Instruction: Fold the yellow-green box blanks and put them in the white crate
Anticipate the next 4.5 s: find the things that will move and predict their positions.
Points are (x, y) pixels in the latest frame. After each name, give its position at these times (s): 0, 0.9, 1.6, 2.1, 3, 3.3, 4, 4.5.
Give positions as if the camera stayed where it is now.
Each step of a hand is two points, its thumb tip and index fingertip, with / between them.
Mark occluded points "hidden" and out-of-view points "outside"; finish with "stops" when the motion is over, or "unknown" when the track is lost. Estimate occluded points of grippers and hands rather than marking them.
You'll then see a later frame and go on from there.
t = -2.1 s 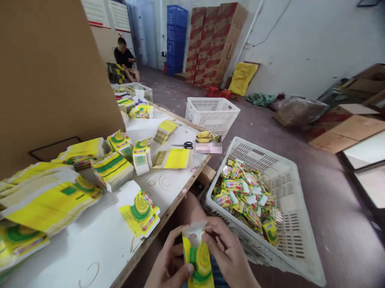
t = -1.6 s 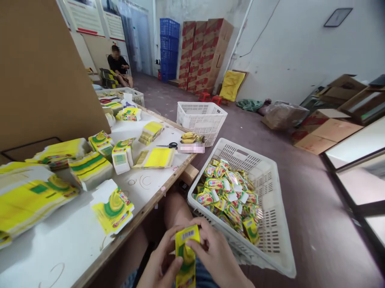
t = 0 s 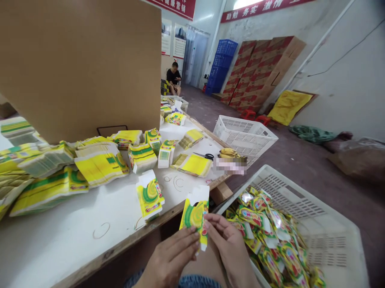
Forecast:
yellow-green box blank: (195, 216) (199, 250) (198, 239) (205, 267) (201, 260) (199, 262) (209, 259) hidden
left hand: (191, 258)/(206, 247) (197, 249)/(204, 229) (199, 237)/(187, 214) (209, 267)/(200, 228) (207, 254)/(203, 228) (203, 253)/(200, 231) (209, 259)/(207, 237) (159, 211)/(159, 200)
right hand: (204, 221)/(203, 219) (203, 244)/(201, 234) (209, 239)/(208, 225) (216, 240)/(209, 229) (205, 249)/(205, 233) (211, 241)/(205, 234) (212, 237)/(208, 234) (234, 233)/(232, 229)

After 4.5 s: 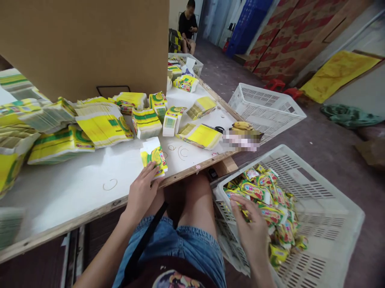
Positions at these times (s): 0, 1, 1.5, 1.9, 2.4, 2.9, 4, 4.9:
yellow-green box blank: (154, 158) (195, 207) (197, 203) (203, 228) (200, 219) (201, 223) (276, 239) (276, 239)
yellow-green box blank: hidden (154, 160) (154, 160) (154, 160) (154, 160) (154, 160) (188, 186) (192, 208)
left hand: (161, 175)/(161, 165) (193, 205)/(202, 195) (195, 201)/(187, 182) (203, 226)/(199, 206) (199, 218)/(203, 200) (204, 217)/(203, 197) (176, 206)/(189, 198) (195, 202)/(197, 199)
right hand: (234, 201)/(231, 198) (198, 205)/(197, 197) (202, 204)/(206, 192) (209, 208)/(205, 214) (205, 212)/(203, 199) (203, 212)/(204, 199) (203, 194)/(196, 188) (196, 209)/(195, 212)

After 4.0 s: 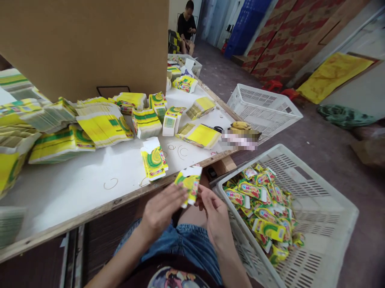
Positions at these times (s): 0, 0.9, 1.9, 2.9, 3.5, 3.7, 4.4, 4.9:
yellow-green box blank: (188, 185) (192, 206) (201, 220) (201, 216) (198, 216) (196, 216) (227, 211) (275, 240)
yellow-green box blank: (154, 159) (154, 159) (154, 159) (154, 159) (154, 159) (154, 159) (154, 159) (171, 177)
left hand: (176, 203)/(189, 196) (195, 200)/(197, 197) (200, 215)/(202, 199) (199, 211)/(201, 193) (198, 212)/(200, 194) (199, 212)/(200, 194) (189, 197)/(193, 183) (165, 193)/(174, 186)
right hand: (203, 192)/(196, 187) (196, 207)/(195, 210) (217, 207)/(206, 202) (216, 204)/(213, 196) (203, 208)/(203, 197) (201, 208)/(201, 196) (232, 204)/(229, 200) (210, 194)/(198, 190)

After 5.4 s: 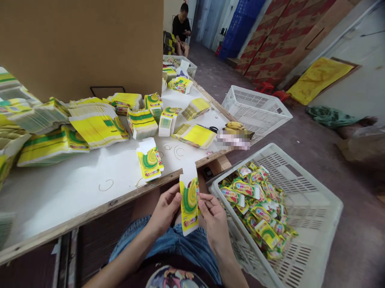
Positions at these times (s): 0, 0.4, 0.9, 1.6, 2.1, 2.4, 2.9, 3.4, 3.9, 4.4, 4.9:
yellow-green box blank: (189, 202) (188, 202) (195, 206) (196, 214) (196, 216) (195, 215) (254, 195) hidden hidden hidden hidden
yellow-green box blank: (150, 160) (150, 160) (150, 160) (150, 160) (150, 160) (150, 160) (150, 160) (149, 160) (193, 193) (188, 200) (197, 207)
left hand: (184, 194)/(191, 181) (189, 196)/(195, 194) (194, 205)/(191, 185) (195, 210)/(196, 196) (197, 210)/(195, 194) (197, 210)/(195, 194) (175, 187)/(174, 171) (156, 181)/(160, 176) (184, 207)/(184, 186) (188, 198)/(194, 197) (193, 212)/(190, 187)
right hand: (199, 200)/(198, 196) (193, 203)/(191, 201) (202, 204)/(204, 187) (208, 204)/(200, 199) (200, 206)/(201, 194) (202, 207)/(202, 193) (240, 196)/(250, 192) (193, 195)/(188, 195) (199, 199)/(200, 192) (193, 207)/(191, 205) (202, 210)/(204, 190)

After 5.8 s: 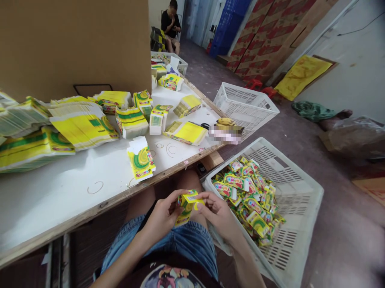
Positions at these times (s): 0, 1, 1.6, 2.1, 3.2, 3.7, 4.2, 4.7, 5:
yellow-green box blank: (141, 159) (141, 159) (141, 159) (141, 159) (186, 183) (183, 203) (187, 199) (192, 221) (190, 214)
left hand: (185, 209)/(190, 192) (186, 207)/(187, 189) (183, 203)/(187, 197) (181, 201)/(181, 193) (180, 218)/(191, 212) (181, 206)/(191, 191) (183, 199)/(176, 181) (191, 219)/(187, 201) (187, 210)/(190, 194)
right hand: (196, 203)/(195, 199) (191, 198)/(189, 188) (191, 199)/(191, 186) (192, 201)/(189, 192) (191, 190)/(189, 186) (187, 200)/(185, 195) (190, 197)/(193, 191) (198, 200)/(194, 204) (204, 201)/(194, 198)

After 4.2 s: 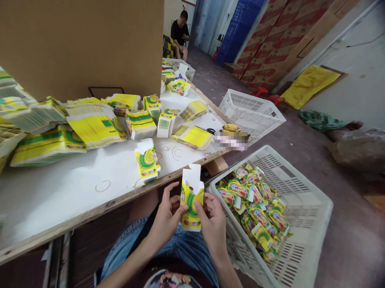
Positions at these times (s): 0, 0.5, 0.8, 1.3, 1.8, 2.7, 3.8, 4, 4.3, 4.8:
yellow-green box blank: (192, 202) (197, 225) (195, 218) (193, 218) (192, 221) hidden hidden hidden hidden hidden
yellow-green box blank: (147, 160) (147, 160) (147, 160) (147, 160) (147, 160) (147, 159) (184, 202) (189, 201) (193, 210) (198, 224)
left hand: (189, 203)/(181, 184) (197, 223)/(193, 204) (193, 214)/(196, 198) (193, 213)/(193, 194) (194, 213)/(192, 196) (149, 178)/(153, 175) (185, 200)/(192, 198) (188, 199)/(182, 187) (192, 212)/(190, 192) (198, 222)/(197, 199)
right hand: (196, 201)/(198, 195) (204, 205)/(199, 209) (210, 205)/(200, 202) (195, 208)/(197, 196) (200, 205)/(197, 196) (191, 197)/(187, 197) (189, 208)/(187, 207) (191, 205)/(191, 210) (200, 208)/(199, 192) (213, 203)/(207, 195)

